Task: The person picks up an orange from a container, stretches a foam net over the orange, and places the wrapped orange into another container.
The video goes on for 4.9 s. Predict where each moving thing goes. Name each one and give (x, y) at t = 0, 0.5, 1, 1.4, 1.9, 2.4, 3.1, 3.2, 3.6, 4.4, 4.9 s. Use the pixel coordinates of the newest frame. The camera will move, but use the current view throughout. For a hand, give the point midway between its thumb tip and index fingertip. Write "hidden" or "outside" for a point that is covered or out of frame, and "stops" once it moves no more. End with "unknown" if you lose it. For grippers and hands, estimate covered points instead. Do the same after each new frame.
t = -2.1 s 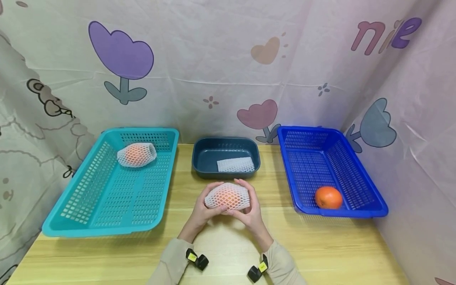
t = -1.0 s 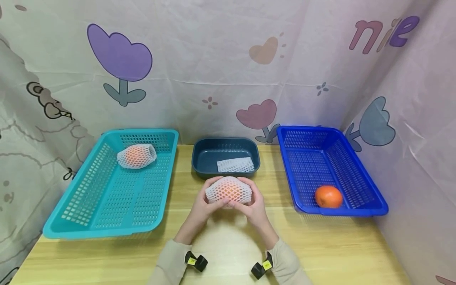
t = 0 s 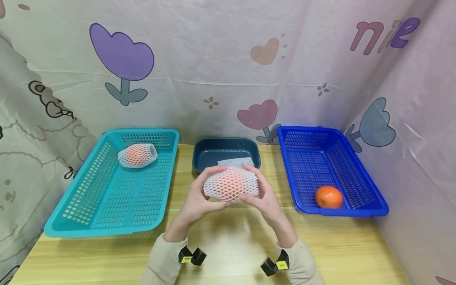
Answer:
orange wrapped in white foam net: (231, 184) (234, 177) (233, 175) (235, 177) (235, 175) (235, 170) (233, 172) (233, 172) (235, 172) stops
left hand: (222, 188) (227, 178) (225, 174) (225, 178) (226, 179) (222, 169) (224, 171) (224, 171) (224, 177) (224, 172) (225, 170)
right hand: (236, 180) (239, 177) (240, 177) (243, 172) (240, 172) (241, 170) (240, 176) (241, 175) (243, 167) (242, 175) (241, 181)

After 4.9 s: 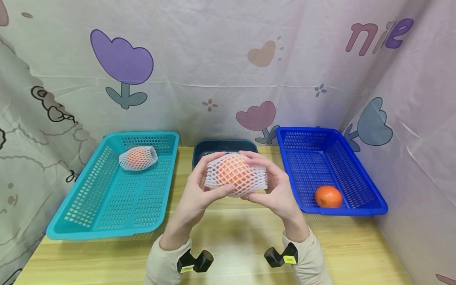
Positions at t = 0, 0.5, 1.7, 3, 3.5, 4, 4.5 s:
left hand: (224, 171) (225, 174) (223, 170) (228, 185) (226, 182) (229, 175) (227, 174)

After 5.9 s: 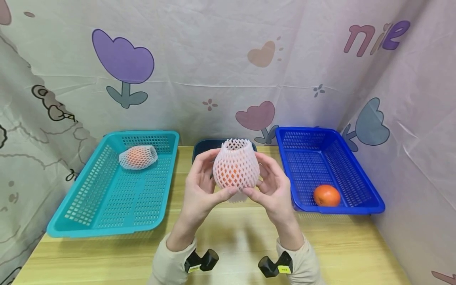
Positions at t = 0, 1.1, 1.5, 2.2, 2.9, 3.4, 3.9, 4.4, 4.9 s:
left hand: (224, 168) (224, 175) (225, 176) (220, 171) (215, 164) (210, 160) (208, 158) (212, 162) (225, 169)
right hand: (245, 171) (245, 176) (243, 177) (247, 174) (249, 178) (252, 174) (252, 168) (251, 164) (251, 163)

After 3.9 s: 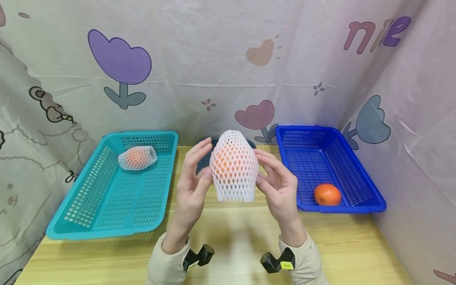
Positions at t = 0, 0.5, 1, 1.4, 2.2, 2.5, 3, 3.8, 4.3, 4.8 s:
orange wrapped in white foam net: (234, 165) (233, 165) (233, 166) (231, 167) (229, 167) (230, 170) (231, 169) (230, 167) (230, 173) (234, 185)
left hand: (206, 159) (210, 163) (223, 170) (223, 170) (222, 170) (221, 173) (221, 172) (225, 170) (225, 177) (232, 189)
right hand: (251, 168) (250, 165) (250, 163) (248, 164) (246, 164) (241, 168) (242, 169) (245, 168) (253, 164) (232, 180)

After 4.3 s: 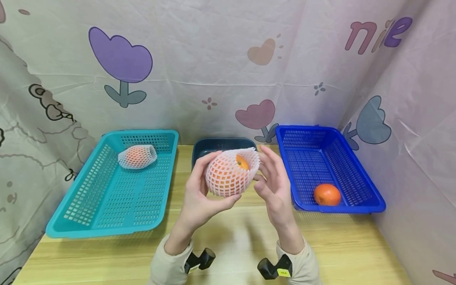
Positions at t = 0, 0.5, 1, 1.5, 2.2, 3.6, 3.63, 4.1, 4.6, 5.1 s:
orange wrapped in white foam net: (230, 173) (235, 185) (232, 184) (216, 181) (156, 170) (129, 179) stops
left hand: (226, 176) (233, 189) (224, 184) (205, 181) (140, 161) (118, 168) (118, 168) (116, 166) (111, 164) (150, 151)
right hand: (254, 163) (232, 180) (234, 180) (219, 178) (159, 164) (135, 161) (135, 161) (132, 159) (126, 162) (167, 153)

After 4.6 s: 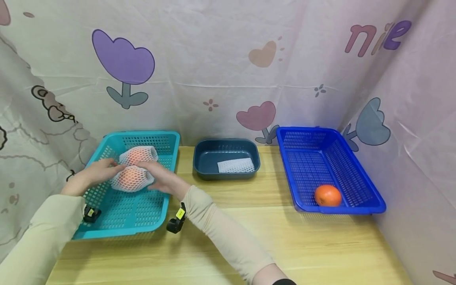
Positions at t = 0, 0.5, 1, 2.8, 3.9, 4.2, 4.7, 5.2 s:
bare orange: (328, 196) (328, 196) hidden (328, 192) (337, 165) (321, 169) (278, 179) (246, 182)
left hand: (113, 165) (153, 152) (260, 178) (326, 195) (336, 164) (315, 169) (272, 179) (244, 181)
right hand: (128, 163) (169, 154) (252, 156) (325, 193) (343, 168) (324, 171) (279, 180) (246, 184)

